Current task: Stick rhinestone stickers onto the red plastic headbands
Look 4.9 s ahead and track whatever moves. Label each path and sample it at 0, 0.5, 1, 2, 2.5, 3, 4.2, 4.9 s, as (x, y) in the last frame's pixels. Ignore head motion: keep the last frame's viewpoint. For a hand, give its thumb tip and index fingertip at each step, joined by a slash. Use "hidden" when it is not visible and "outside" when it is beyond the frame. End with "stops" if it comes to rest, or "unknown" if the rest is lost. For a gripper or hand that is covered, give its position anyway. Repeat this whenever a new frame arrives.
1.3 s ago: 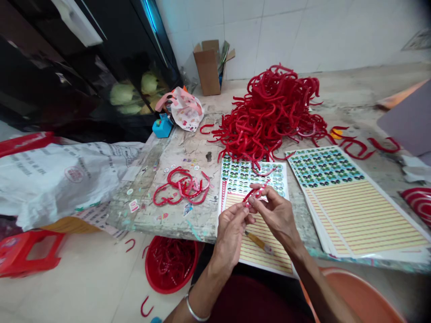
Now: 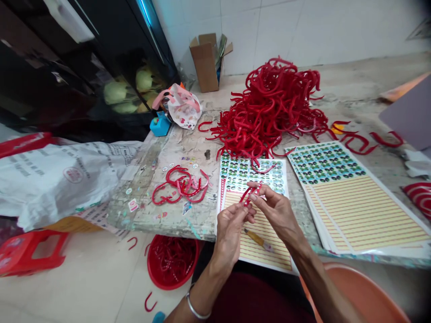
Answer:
red rhinestone sticker strip: (257, 191) (256, 191) (255, 191) (261, 190) (266, 182) (267, 181) (273, 182) (281, 193)
left hand: (250, 206)/(254, 209) (250, 208)/(254, 209) (251, 207)/(254, 209) (249, 204)/(252, 209) (247, 205)/(251, 211) (248, 205)/(251, 211) (247, 207)/(251, 213) (259, 204)/(266, 204)
right hand: (253, 197)/(255, 201) (253, 197)/(255, 201) (252, 197)/(253, 202) (258, 193)/(252, 191) (258, 190)/(252, 190) (258, 189)/(253, 191) (262, 189)/(256, 187) (261, 203)/(255, 196)

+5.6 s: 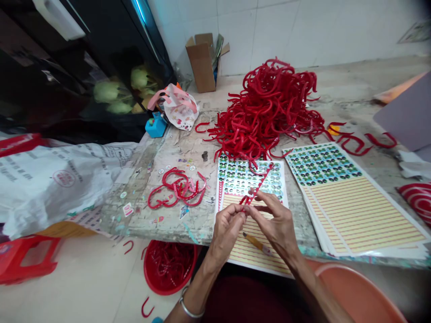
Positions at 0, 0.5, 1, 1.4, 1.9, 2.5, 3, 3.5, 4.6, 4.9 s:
red plastic headband: (244, 197) (246, 199) (247, 202) (247, 198) (254, 205) (251, 202) (249, 205) (255, 210) stops
red rhinestone sticker strip: (258, 188) (260, 191) (261, 194) (255, 199) (257, 210) (255, 205) (253, 208) (254, 213) (258, 215) (259, 221)
left hand: (247, 214)/(251, 216) (249, 215)/(254, 219) (249, 215)/(251, 223) (251, 214)/(255, 223) (256, 225)/(263, 225) (256, 230)/(264, 232) (252, 229)/(257, 230) (250, 223)/(257, 232) (246, 218)/(259, 235) (257, 228)/(267, 234)
right hand: (250, 208)/(249, 193) (253, 201)/(251, 201) (254, 205)/(251, 204) (253, 209)/(250, 197) (258, 206)/(253, 203) (254, 218)/(251, 193) (249, 221)/(253, 201) (253, 222)/(253, 201) (254, 223)/(256, 206) (260, 211)/(258, 212)

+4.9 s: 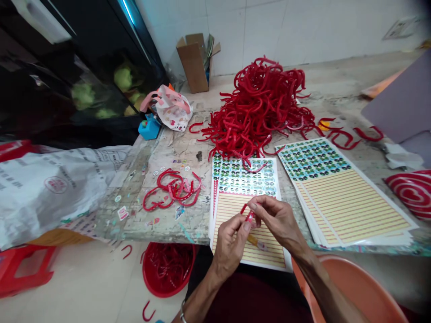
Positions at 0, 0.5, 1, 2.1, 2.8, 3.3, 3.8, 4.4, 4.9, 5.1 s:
red plastic headband: (246, 207) (242, 207) (241, 207) (184, 183) (179, 188) stops
red rhinestone sticker strip: (251, 217) (244, 211) (243, 214) (185, 185) hidden hidden hidden hidden hidden hidden
red plastic headband: hidden hidden hidden (246, 159) (217, 179) (217, 188) (218, 170) (219, 170) (221, 168) (232, 168)
red rhinestone sticker strip: hidden hidden hidden (241, 196) (241, 196) (241, 196) (241, 196) (247, 194) (233, 199) (221, 203)
yellow craft knife: (253, 240) (253, 240) (253, 240) (253, 240) (245, 237) (259, 206) (227, 188) (229, 186) (245, 187) (256, 188)
left hand: (249, 223)/(258, 229) (243, 221)/(252, 223) (242, 221)/(251, 225) (189, 187)/(188, 181) (215, 202)/(217, 203) (214, 211)/(216, 213) (216, 188)/(217, 189) (216, 189)/(218, 190) (218, 188)/(219, 189) (222, 186)/(226, 187)
right hand: (251, 207)/(250, 209) (248, 197)/(240, 195) (245, 203)/(242, 206) (252, 170)/(252, 174) (247, 230)/(248, 230) (257, 211)/(255, 211) (226, 187)/(226, 189) (226, 188)/(230, 188) unknown

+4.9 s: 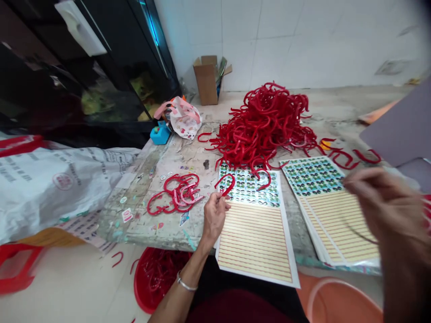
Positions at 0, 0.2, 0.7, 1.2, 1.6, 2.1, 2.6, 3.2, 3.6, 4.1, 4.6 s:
red plastic headband: (230, 177) (245, 178) (239, 174) (237, 175) (237, 180) (239, 188) (239, 190) (239, 192) (238, 194) (240, 197) (241, 198)
red rhinestone sticker strip: (254, 204) (250, 206) (239, 201) (244, 196) (264, 187) (249, 194) (250, 193) (249, 192) (247, 192) (253, 189) (256, 189)
yellow craft knife: (256, 196) (269, 197) (264, 194) (259, 210) (255, 222) stops
left hand: (227, 196)/(228, 197) (235, 193)/(238, 195) (230, 194)/(232, 194) (233, 198)/(237, 196) (234, 206)/(237, 206) (240, 208)/(244, 210) (242, 209)/(244, 210) (242, 210)/(245, 211) (241, 208)/(244, 213) (241, 210)/(243, 217) (242, 210)/(244, 218)

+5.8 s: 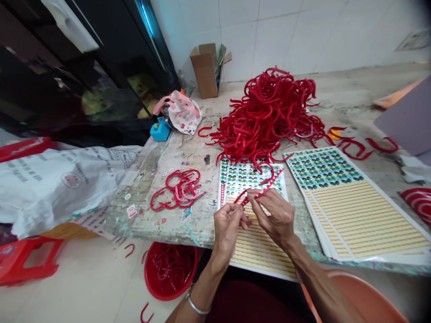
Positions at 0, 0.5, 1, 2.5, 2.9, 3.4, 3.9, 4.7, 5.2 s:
red plastic headband: (242, 194) (243, 194) (244, 194) (251, 197) (251, 196) (249, 198) (246, 197) (251, 199) (255, 209)
red rhinestone sticker strip: (263, 191) (263, 184) (260, 187) (270, 188) (272, 194) (265, 190) (262, 205) (265, 193) (265, 190)
left hand: (245, 205)/(244, 213) (244, 207)/(246, 214) (248, 210)/(250, 217) (252, 215)/(255, 219) (252, 216)/(255, 218) (252, 222)/(254, 225) (255, 213)/(258, 223) (257, 219)/(259, 227) (254, 219)/(264, 218)
right hand: (253, 201)/(246, 200) (254, 195)/(248, 194) (253, 196)/(248, 193) (262, 200)/(263, 203) (265, 202)/(267, 206) (258, 200)/(258, 203) (254, 211)/(251, 205) (261, 201)/(262, 202) (262, 197)/(261, 200)

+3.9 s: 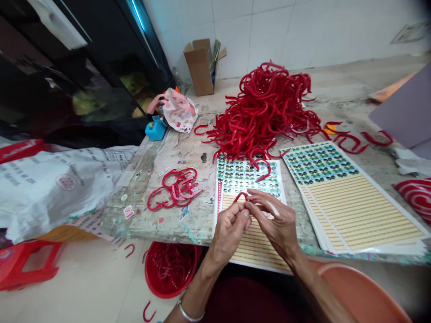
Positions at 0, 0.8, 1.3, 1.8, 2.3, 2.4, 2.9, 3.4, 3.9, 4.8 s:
red plastic headband: (242, 194) (247, 196) (252, 206) (253, 200) (251, 195) (251, 194) (247, 195) (252, 199) (253, 202) (254, 204)
red rhinestone sticker strip: (258, 202) (261, 189) (261, 187) (265, 186) (270, 186) (271, 186) (273, 190) (278, 191) (272, 189) (267, 195)
left hand: (251, 210)/(255, 219) (253, 215)/(256, 224) (250, 216)/(261, 215) (250, 219)/(258, 220) (249, 218)/(255, 218) (249, 217)/(255, 218) (247, 215)/(252, 216) (249, 220)/(255, 221) (249, 225)/(256, 225) (252, 230)/(260, 232)
right hand: (251, 208)/(247, 202) (257, 197)/(258, 199) (258, 194)/(258, 197) (261, 193)/(263, 194) (264, 194)/(267, 195) (264, 195)/(267, 195) (263, 200)/(267, 199) (272, 197)/(276, 200) (266, 195)/(270, 197) (264, 203)/(266, 203)

